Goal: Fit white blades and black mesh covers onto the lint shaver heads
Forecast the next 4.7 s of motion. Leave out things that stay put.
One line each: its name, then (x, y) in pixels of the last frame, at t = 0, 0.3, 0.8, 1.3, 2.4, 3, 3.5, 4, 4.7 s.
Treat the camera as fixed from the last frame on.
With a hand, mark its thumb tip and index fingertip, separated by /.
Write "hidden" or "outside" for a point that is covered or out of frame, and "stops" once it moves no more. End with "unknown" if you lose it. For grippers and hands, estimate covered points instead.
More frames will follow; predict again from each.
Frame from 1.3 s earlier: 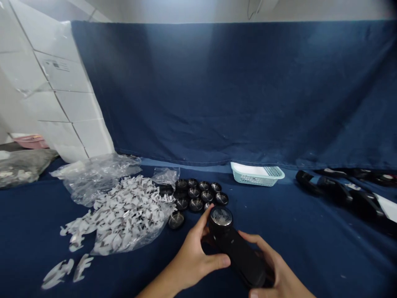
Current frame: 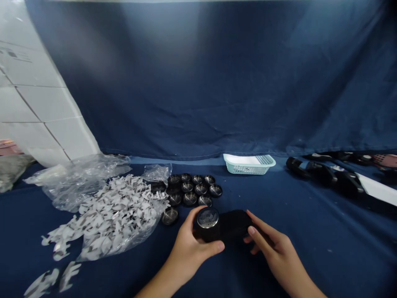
black lint shaver with mesh cover: (222, 225) (226, 232) (231, 237) (217, 223) (218, 226) (219, 223) (222, 225) (229, 231) (226, 227)
left hand: (225, 243)/(207, 211) (236, 263)/(217, 220) (243, 276)/(221, 230) (230, 249)/(210, 220) (211, 226)/(212, 229) (198, 214)/(211, 226) (208, 225)/(214, 228) (223, 242)/(222, 225) (221, 240)/(219, 223)
right hand: (250, 226)/(247, 211) (251, 225)/(249, 212) (246, 238)/(250, 216) (234, 266)/(229, 232) (254, 237)/(244, 213) (259, 239)/(251, 217) (252, 260)/(238, 237) (245, 274)/(231, 250) (245, 263)/(232, 244)

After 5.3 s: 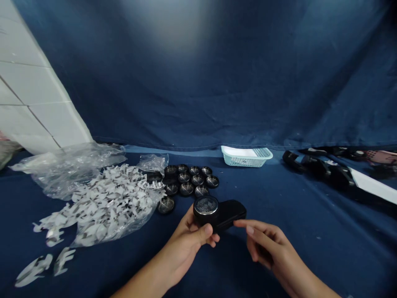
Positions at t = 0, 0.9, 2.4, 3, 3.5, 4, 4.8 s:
black lint shaver with mesh cover: (219, 214) (219, 215) (231, 235) (233, 241) (235, 253) (232, 246) (220, 227)
left hand: (214, 227)/(212, 212) (218, 232)/(213, 215) (214, 233)/(224, 223) (208, 221)/(224, 222) (210, 233)/(226, 214) (209, 224)/(223, 211) (200, 205)/(216, 207)
right hand: (245, 224)/(233, 225) (247, 215)/(244, 222) (255, 221)/(235, 210) (253, 220)/(231, 217) (261, 226)/(223, 221) (251, 218)/(226, 222) (248, 215)/(230, 215)

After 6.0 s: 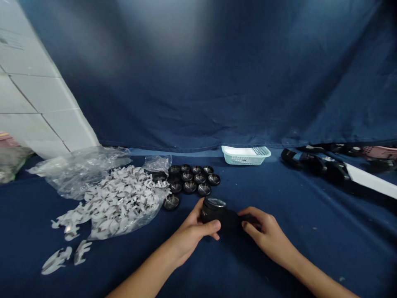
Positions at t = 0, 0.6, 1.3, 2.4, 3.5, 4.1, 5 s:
black lint shaver with mesh cover: (225, 217) (225, 220) (228, 217) (228, 226) (204, 210) (234, 223) (226, 226)
left hand: (222, 224)/(217, 202) (235, 255)/(223, 209) (232, 253)/(223, 216) (242, 271)/(231, 214) (200, 224)/(217, 211) (222, 243)/(220, 199) (228, 242)/(217, 199)
right hand: (243, 222)/(237, 217) (236, 230)/(238, 199) (242, 219)/(245, 195) (238, 223)/(235, 205) (251, 205)/(236, 210) (250, 215)/(244, 202) (232, 243)/(232, 213)

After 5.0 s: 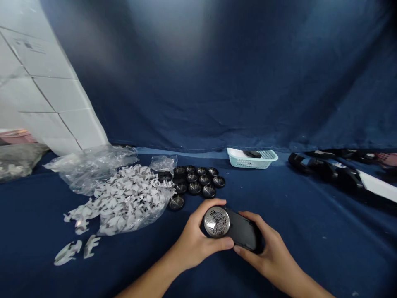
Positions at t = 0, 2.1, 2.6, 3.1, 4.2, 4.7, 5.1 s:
black lint shaver body: (252, 154) (252, 154) (252, 149) (277, 145) (248, 204) stops
right hand: (238, 246)/(238, 216) (256, 147)/(258, 145) (248, 149)/(251, 146) (276, 142)/(281, 137) (268, 198)/(270, 208) (253, 163)/(256, 162) (253, 199)/(248, 182)

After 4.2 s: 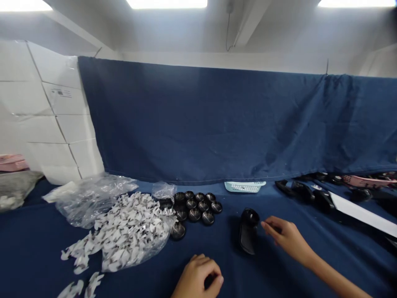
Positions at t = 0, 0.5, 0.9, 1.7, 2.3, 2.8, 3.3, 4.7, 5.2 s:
black lint shaver body: (249, 231) (249, 231) (247, 230) (240, 252) (235, 252) (235, 243) (234, 246) hidden hidden
black lint shaver body: hidden hidden hidden hidden (244, 175) (241, 175) (248, 168) (255, 230) (255, 230)
right hand: (263, 222)/(266, 232) (248, 188)/(250, 188) (250, 223)/(245, 207) (248, 234)/(240, 212) (255, 222)/(253, 212) (239, 173)/(243, 171) (247, 173)/(243, 162) (231, 174)/(232, 173) (174, 206)/(172, 206)

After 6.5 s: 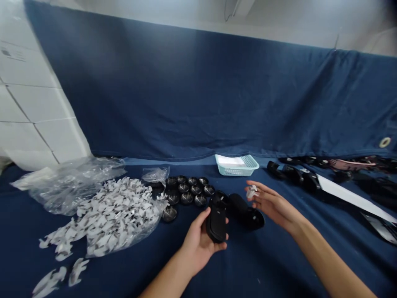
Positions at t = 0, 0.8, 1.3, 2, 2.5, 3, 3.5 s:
black lint shaver body: (217, 219) (229, 230) (229, 235) (231, 235) (233, 236) (234, 234) (234, 221)
small white blade: (251, 191) (244, 206) (241, 208) (243, 210) (247, 209) (245, 208) (251, 212)
left hand: (210, 208)/(223, 215) (221, 219)/(236, 228) (223, 220)/(236, 229) (225, 222)/(234, 229) (228, 222)/(234, 225) (233, 227)/(232, 220) (235, 239)/(224, 210)
right hand: (254, 192)/(247, 183) (245, 211)/(243, 205) (243, 213)/(242, 209) (249, 209)/(244, 210) (253, 208)/(248, 209) stops

